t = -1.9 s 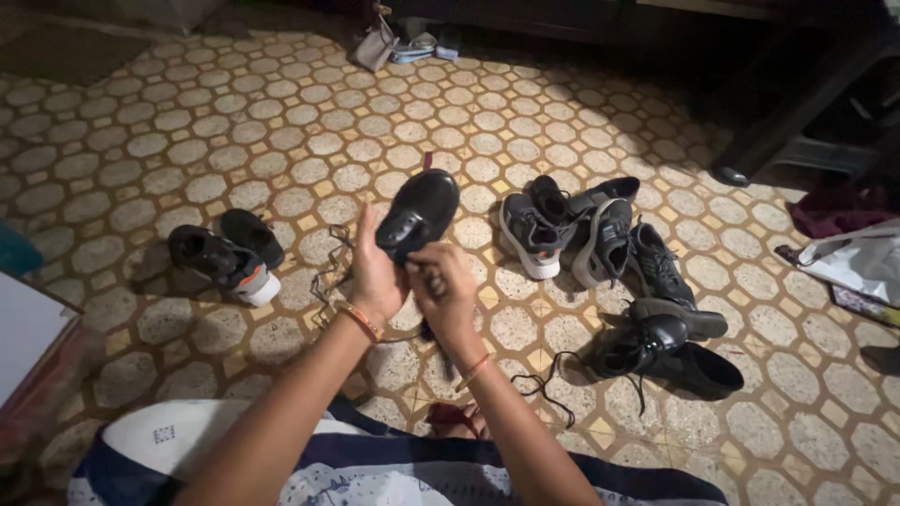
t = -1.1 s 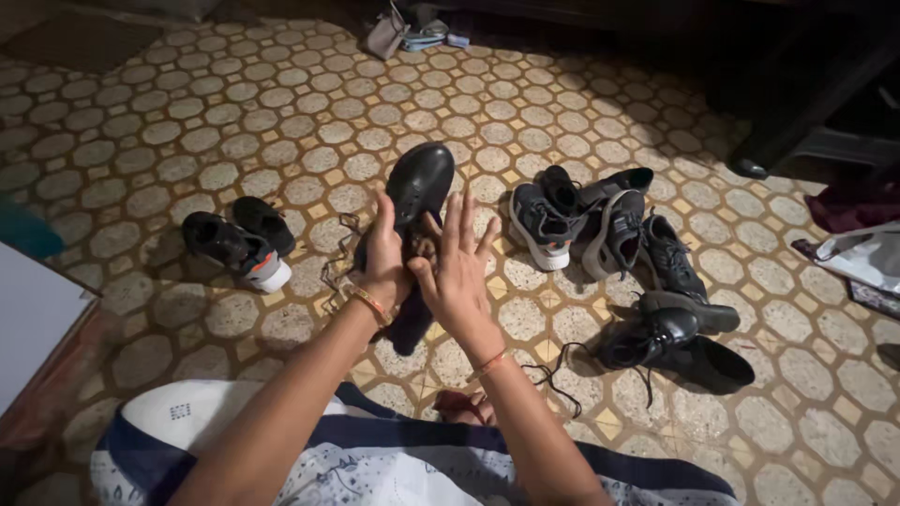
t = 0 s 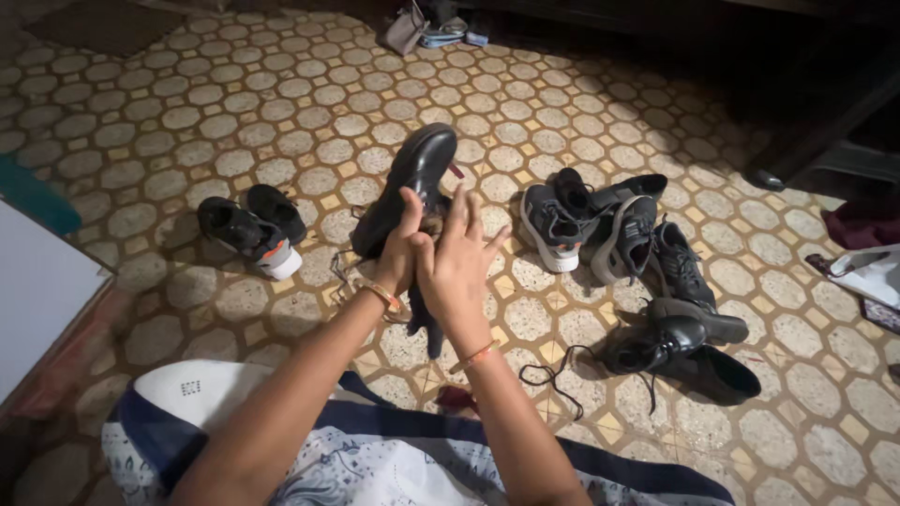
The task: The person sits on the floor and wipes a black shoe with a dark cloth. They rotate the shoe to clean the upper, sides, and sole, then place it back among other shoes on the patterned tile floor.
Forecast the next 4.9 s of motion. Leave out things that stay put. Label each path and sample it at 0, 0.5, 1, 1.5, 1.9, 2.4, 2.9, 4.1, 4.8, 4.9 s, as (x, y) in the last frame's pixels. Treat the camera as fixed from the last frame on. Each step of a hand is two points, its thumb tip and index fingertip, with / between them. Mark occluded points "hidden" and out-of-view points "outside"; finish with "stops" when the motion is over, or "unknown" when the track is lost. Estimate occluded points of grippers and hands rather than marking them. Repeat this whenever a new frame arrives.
black leather shoe: (406, 186) (413, 179) (412, 197) (421, 191) (429, 193) (444, 191) (444, 197) (437, 222) stops
dark cloth: (425, 306) (432, 297) (434, 310) (421, 304) (426, 304) (432, 301) (441, 315) (472, 292) (489, 285) (521, 261)
left hand: (402, 196)/(428, 234) (413, 214)/(438, 214) (457, 259)/(452, 224) (408, 226)/(442, 217) (399, 207)/(447, 200) (379, 182)/(440, 201) (406, 189)/(455, 213) (458, 280)/(440, 278) (469, 269)/(460, 250) (473, 270)/(461, 263)
right hand: (417, 235)/(464, 192) (470, 233)/(481, 186) (472, 227)/(446, 194) (464, 254)/(486, 196) (449, 249)/(472, 194) (419, 258)/(440, 215) (476, 236)/(507, 207) (480, 247)/(488, 218) (520, 233)/(541, 207) (548, 220)/(574, 201)

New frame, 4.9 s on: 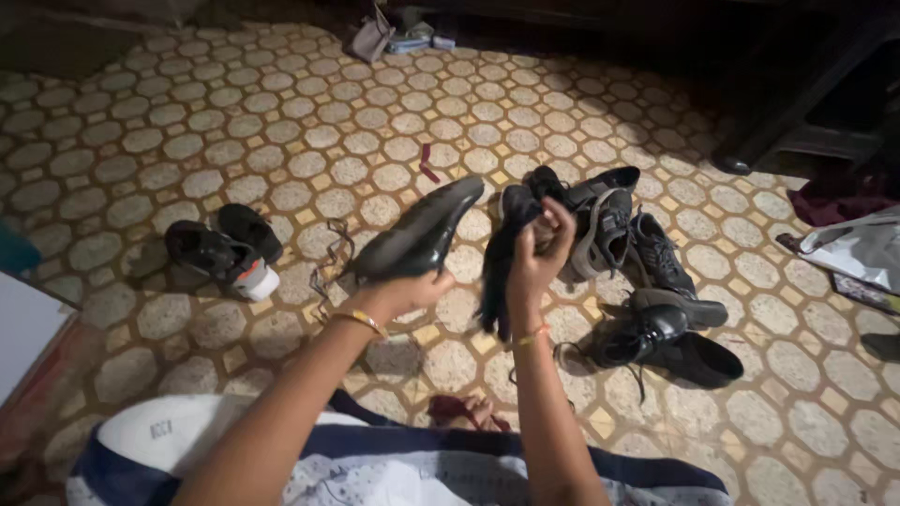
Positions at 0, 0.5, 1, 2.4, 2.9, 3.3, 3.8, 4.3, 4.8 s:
black leather shoe: (420, 232) (457, 271) (427, 217) (432, 263) (437, 233) (426, 239) (451, 246) (465, 248) (448, 266)
dark cloth: (501, 263) (515, 233) (416, 289) (472, 327) (445, 318) (439, 310) (439, 318) (450, 311) (429, 317)
left hand: (454, 275)/(441, 268) (477, 313)/(471, 317) (364, 201)/(436, 206) (465, 287)/(415, 285) (445, 233)/(429, 246) (390, 192)/(408, 198) (393, 189)/(401, 200) (419, 204)/(456, 227) (432, 224)/(448, 238)
right hand: (525, 220)/(549, 199) (536, 203)/(536, 188) (439, 269)/(452, 235) (451, 278)/(439, 248) (444, 262)/(462, 219) (426, 274)/(470, 213) (447, 280)/(481, 237) (454, 289)/(505, 251) (434, 301)/(477, 258)

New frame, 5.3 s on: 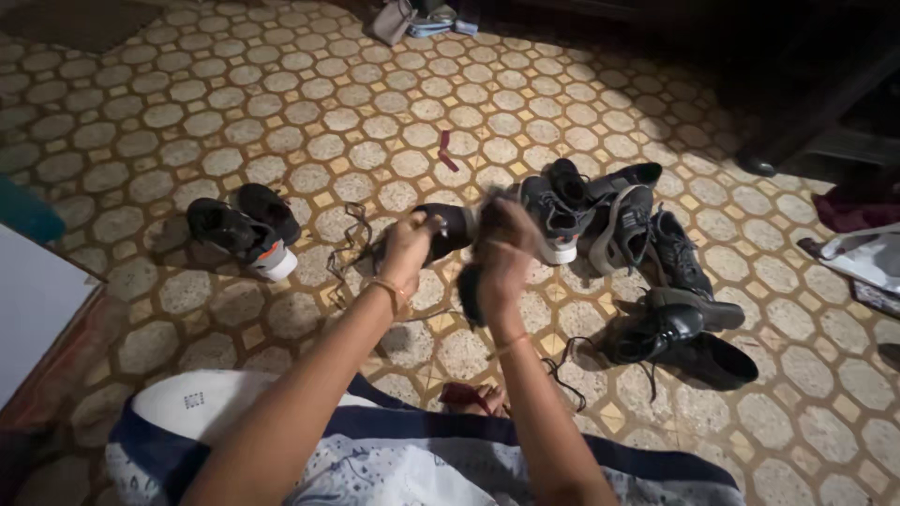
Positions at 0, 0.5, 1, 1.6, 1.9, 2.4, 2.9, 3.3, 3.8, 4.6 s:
black leather shoe: (442, 231) (447, 241) (461, 267) (440, 263) (440, 268) (442, 249) (447, 233) (443, 248) (441, 249) (457, 253)
dark cloth: (475, 278) (440, 316) (495, 270) (519, 286) (457, 252) (453, 326) (489, 290) (463, 284) (446, 306) (470, 298)
left hand: (442, 214)/(445, 218) (435, 219)/(447, 256) (426, 220)/(470, 246) (419, 198)/(428, 249) (431, 197)/(432, 246) (425, 200)/(429, 244) (403, 198)/(409, 240) (400, 191)/(411, 233) (397, 187)/(413, 231) (412, 196)/(415, 239)
right hand: (506, 241)/(501, 212) (433, 190)/(442, 197) (587, 188)/(558, 193) (459, 242)/(462, 244) (454, 274)/(456, 270) (451, 271)/(453, 271) (440, 276)/(443, 277) (476, 245)/(477, 249) (482, 240)/(481, 240) (507, 223)/(507, 226)

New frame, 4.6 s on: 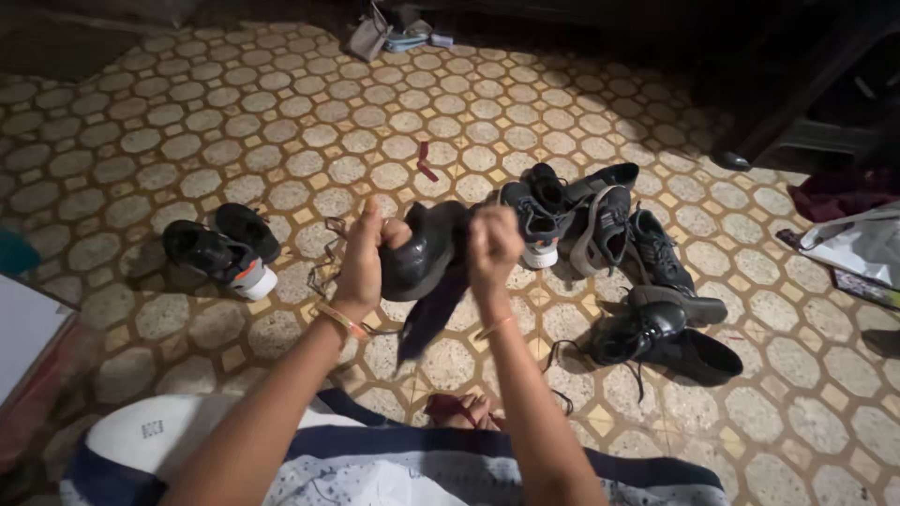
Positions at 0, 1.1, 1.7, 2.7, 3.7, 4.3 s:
black leather shoe: (420, 253) (430, 246) (427, 219) (439, 226) (439, 255) (481, 235)
dark cloth: (439, 298) (461, 232) (448, 281) (456, 302) (467, 270) (539, 251)
left hand: (369, 197)/(377, 242) (400, 230)/(418, 234) (417, 231)/(415, 240) (392, 201)/(431, 210) (451, 247)/(464, 246) (423, 215)/(471, 226)
right hand: (472, 220)/(473, 223) (454, 230)/(467, 227) (462, 219)/(483, 208) (482, 213)/(475, 208) (483, 203)/(486, 208) (621, 200)/(599, 194)

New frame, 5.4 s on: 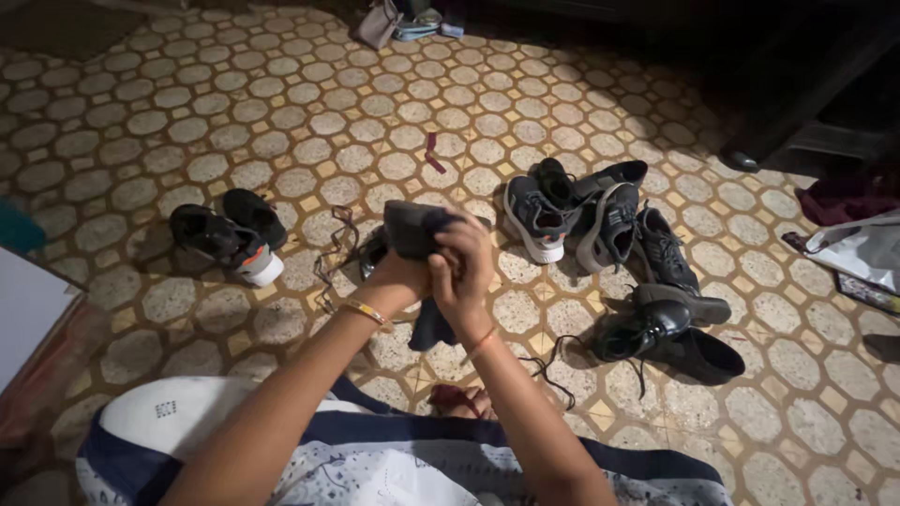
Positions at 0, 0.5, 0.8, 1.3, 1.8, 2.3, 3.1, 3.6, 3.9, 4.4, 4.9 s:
black leather shoe: (420, 231) (431, 227) (427, 223) (431, 216) (423, 220) (422, 216) (435, 221) (445, 226) (446, 234) (457, 204) (513, 241)
dark cloth: (432, 318) (473, 289) (429, 323) (455, 310) (430, 307) (441, 297) (533, 283) (485, 267) (489, 286) (465, 249) (516, 290)
left hand: (445, 265)/(447, 253) (449, 255)/(454, 248) (448, 262)/(451, 247) (441, 249)/(456, 220) (450, 245)/(456, 234) (450, 256)/(450, 233) (444, 257)/(457, 235) (464, 251)/(462, 242) (470, 261)/(467, 273) (405, 194)/(446, 204) (470, 237)/(508, 240)
right hand: (439, 251)/(445, 237) (468, 232)/(479, 224) (410, 264)/(419, 245) (482, 232)/(502, 207) (443, 246)/(463, 215) (447, 239)/(467, 208) (501, 224)/(505, 211) (514, 218)/(520, 210) (502, 209)/(508, 204) (445, 250)/(456, 225) (579, 207)/(612, 183)

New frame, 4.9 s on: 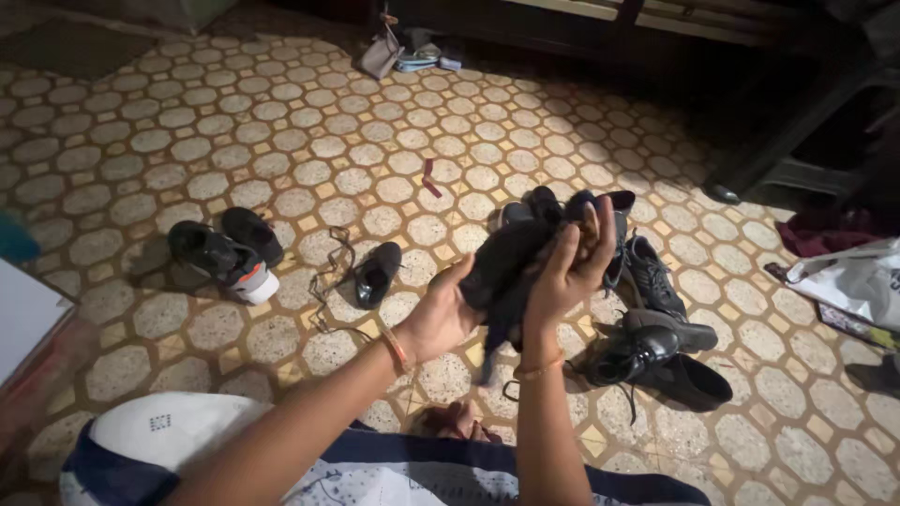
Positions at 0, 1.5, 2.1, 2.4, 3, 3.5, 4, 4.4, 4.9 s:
black leather shoe: (506, 261) (451, 277) (453, 239) (464, 285) (431, 215) (449, 213) (425, 260) (424, 293) (434, 287)
dark cloth: (509, 309) (450, 338) (431, 281) (501, 325) (429, 335) (430, 329) (491, 301) (425, 326) (442, 335)
left hand: (466, 257)/(502, 260) (479, 308)/(468, 328) (411, 237)/(457, 260) (493, 300)/(482, 323) (367, 195)/(429, 201) (438, 260)/(420, 263) (426, 239)/(432, 245) (428, 243)/(441, 278) (428, 237)/(451, 267)
right hand: (569, 231)/(599, 209) (508, 244)/(506, 237) (438, 270)/(450, 244) (558, 239)/(583, 222) (438, 263)/(440, 249) (451, 253)/(444, 256) (537, 221)/(508, 220) (439, 252)/(439, 246) (446, 246)/(446, 242)

